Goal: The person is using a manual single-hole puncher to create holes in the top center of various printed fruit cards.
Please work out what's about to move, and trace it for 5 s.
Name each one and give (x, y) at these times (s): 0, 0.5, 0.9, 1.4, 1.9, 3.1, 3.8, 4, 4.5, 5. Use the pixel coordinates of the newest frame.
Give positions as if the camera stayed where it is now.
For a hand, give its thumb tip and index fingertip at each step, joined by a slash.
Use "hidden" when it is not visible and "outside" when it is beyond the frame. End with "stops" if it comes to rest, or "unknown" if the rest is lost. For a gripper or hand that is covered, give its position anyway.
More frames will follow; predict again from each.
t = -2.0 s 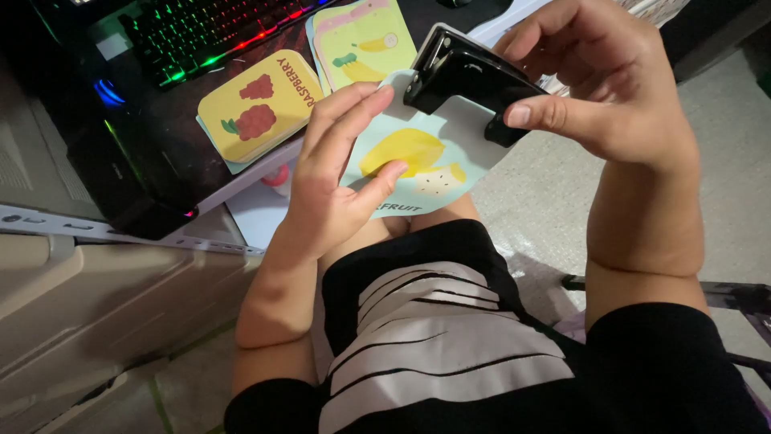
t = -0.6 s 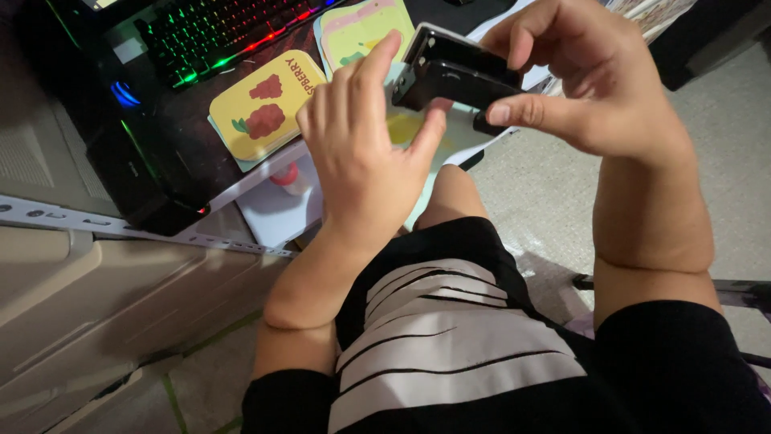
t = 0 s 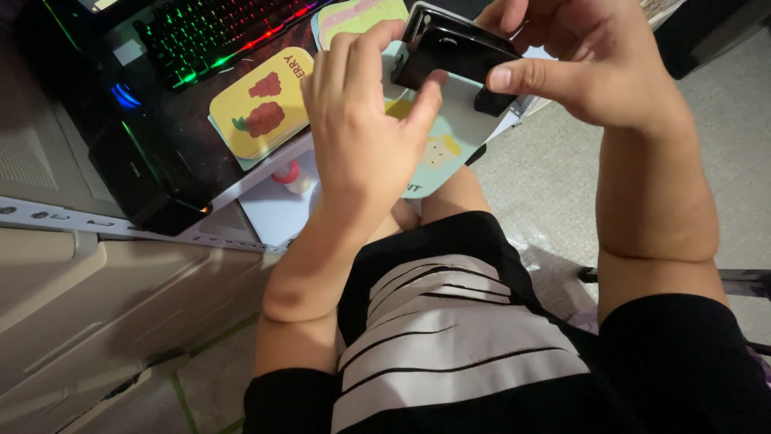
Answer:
black hole puncher: (454, 54) (451, 56) (426, 83) (396, 100) outside stops
light blue starfruit card: (436, 135) (432, 136) (399, 160) (357, 165) (357, 54) (344, 58) stops
left hand: (432, 75)/(399, 35) (429, 79)/(398, 27) (413, 94)/(385, 48) (371, 154)/(348, 104) (339, 62)/(292, 17) (219, 127)/(189, 117) (253, 121)/(198, 98) (253, 116)/(196, 89) (247, 110)/(207, 84) (261, 120)/(217, 93)
right hand: (492, 84)/(512, 34) (485, 82)/(489, 43) (455, 100)/(466, 63) (404, 104)/(415, 88) (455, 9)/(464, 2) (454, 199)/(450, 178) (457, 150)/(460, 155) (461, 154)/(461, 165) (465, 147)/(470, 151) (466, 161)/(463, 163)

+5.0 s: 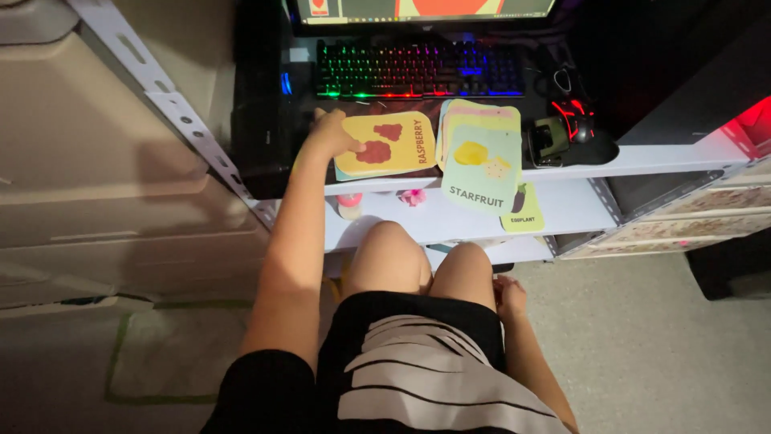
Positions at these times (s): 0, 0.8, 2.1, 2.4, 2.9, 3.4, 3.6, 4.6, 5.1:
yellow raspberry card: (384, 142) (387, 141) (435, 142) (483, 208) (475, 244) (479, 261) (480, 261) (474, 268) (479, 272)
left hand: (365, 154)/(343, 118) (343, 131)/(337, 122) (405, 164)/(403, 159) (436, 249)/(446, 254) (453, 252)/(445, 210) (456, 245)/(456, 227) (456, 241)/(458, 219) (460, 241)/(459, 227) (461, 246)/(459, 236)
right hand: (504, 274)/(500, 274) (495, 276)/(494, 275) (457, 162)/(456, 168) (451, 231)/(445, 214) (430, 286)/(465, 240) (480, 254)/(474, 236) (479, 252)/(477, 233) (472, 263)/(473, 236) (482, 251)/(478, 245)

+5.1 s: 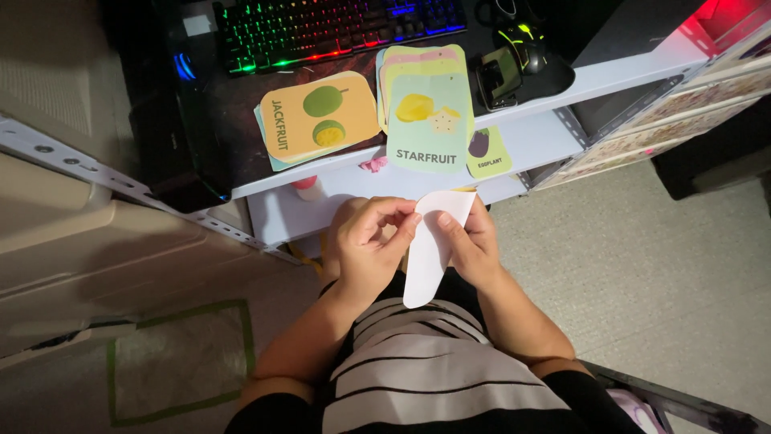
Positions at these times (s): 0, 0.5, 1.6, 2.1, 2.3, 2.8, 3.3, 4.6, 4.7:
black hole puncher: (498, 77) (498, 77) (492, 73) (509, 93) (490, 109) (464, 168) (459, 185) (612, 136) (614, 137)
yellow raspberry card: (434, 245) (428, 239) (391, 216) (414, 208) (416, 218) (393, 239) (390, 243) (517, 198) (517, 197)
left hand: (417, 213)/(412, 203) (414, 215)/(405, 201) (383, 182)/(366, 164) (417, 176)/(403, 143) (422, 178)/(413, 155) (405, 193)/(407, 167) (401, 199)/(404, 169) (519, 156)/(528, 119) (520, 160)/(527, 120)
right hand: (442, 211)/(437, 206) (470, 192)/(460, 208) (495, 59)/(511, 62) (520, 109)/(536, 93) (496, 128)/(517, 102) (474, 180)/(484, 152) (473, 189)/(477, 174) (644, 161)/(665, 124) (648, 159)/(673, 123)

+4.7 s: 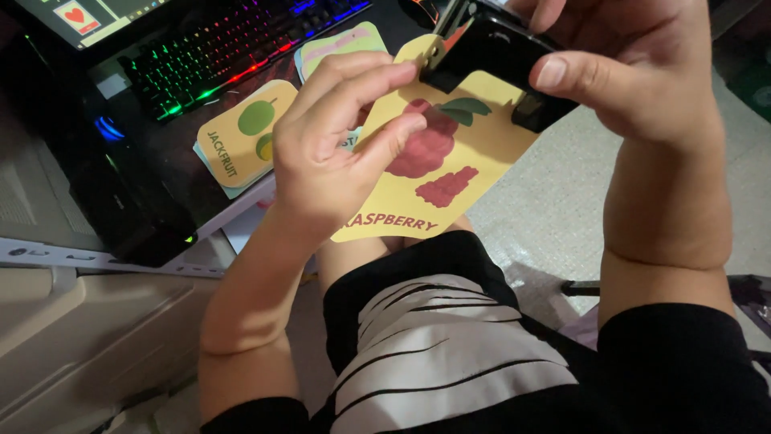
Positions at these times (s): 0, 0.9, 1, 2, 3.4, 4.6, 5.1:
black hole puncher: (499, 59) (520, 55) (520, 54) (472, 97) (410, 51) stops
yellow raspberry card: (434, 148) (450, 141) (450, 142) (344, 182) (355, 89) stops
orange jackfruit card: (246, 134) (246, 134) (246, 134) (246, 134) (259, 134) (425, 170) (393, 200)
left hand: (422, 111)/(407, 71) (430, 102)/(416, 63) (430, 103)/(415, 64) (330, 146)/(319, 119) (213, 141)/(202, 136) (395, 233)/(388, 233) (394, 234)/(352, 191)
right hand: (538, 69)/(547, 27) (546, 67)/(559, 22) (545, 66)/(558, 23) (495, 84)/(499, 89) (399, 66)/(422, 40) (429, 189)/(404, 175) (397, 245)/(388, 210)

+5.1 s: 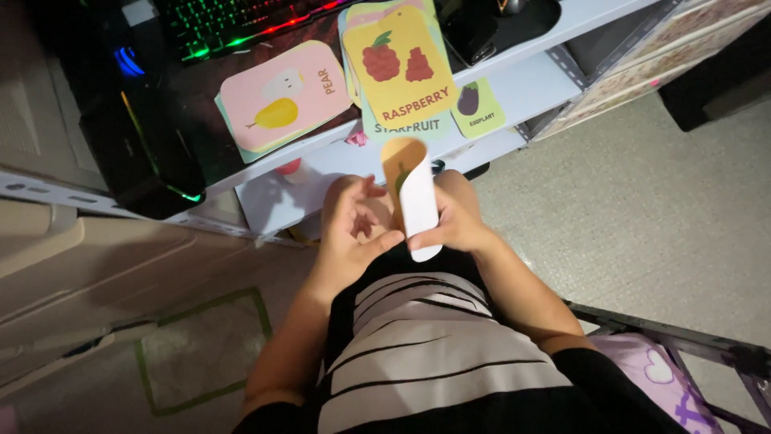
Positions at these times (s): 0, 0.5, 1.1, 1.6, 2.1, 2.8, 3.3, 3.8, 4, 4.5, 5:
orange jackfruit card: (411, 198) (402, 237) (400, 242) (399, 242) (399, 243) (398, 244) (404, 240) (406, 237) (407, 237) (406, 238) (404, 243)
left hand: (405, 235)/(369, 179) (387, 212)/(374, 196) (383, 206)/(374, 184) (381, 212)/(369, 187) (382, 212)/(370, 189) (378, 210)/(372, 192) (387, 207)/(380, 202) (385, 203)/(380, 188) (393, 203)/(391, 187) (386, 213)/(378, 211) (387, 209)/(375, 209)
right hand: (405, 246)/(403, 207) (405, 232)/(392, 194) (409, 215)/(391, 207) (400, 210)/(393, 198) (407, 205)/(401, 216) (411, 199)/(400, 213) (415, 191)/(401, 193) (430, 177)/(411, 188) (426, 176)/(407, 187) (428, 177)/(407, 187) (415, 185)/(405, 198)

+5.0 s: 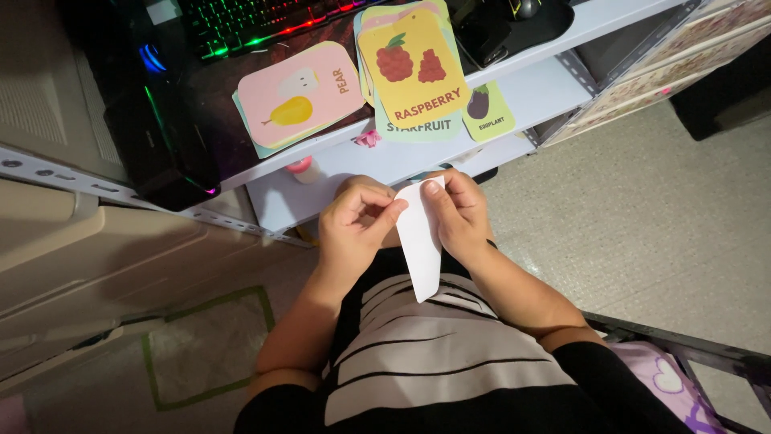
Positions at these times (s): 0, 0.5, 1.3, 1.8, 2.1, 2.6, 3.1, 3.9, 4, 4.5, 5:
black hole puncher: (482, 37) (482, 37) (477, 31) (486, 69) (458, 106) (452, 134) (491, 118) (520, 127) (521, 125) (527, 119) (523, 125)
orange jackfruit card: (419, 235) (428, 233) (396, 192) (407, 198) (404, 207) (393, 214) (422, 203) (440, 203) (442, 203) (454, 198) (453, 200)
left hand: (404, 201)/(391, 201) (415, 200)/(408, 198) (369, 186)/(376, 157) (400, 197)/(405, 155) (400, 203)/(409, 158) (388, 200)/(402, 143) (411, 188)/(418, 119) (438, 189)/(456, 103) stops
right hand: (431, 178)/(421, 192) (433, 178)/(423, 187) (482, 9)/(503, 19) (500, 89)/(513, 69) (467, 127)/(479, 101) (464, 148)/(473, 117) (510, 121)/(518, 99) (537, 134)/(550, 101) (543, 133)/(555, 100) (549, 130)/(565, 101) (542, 136)/(558, 106)

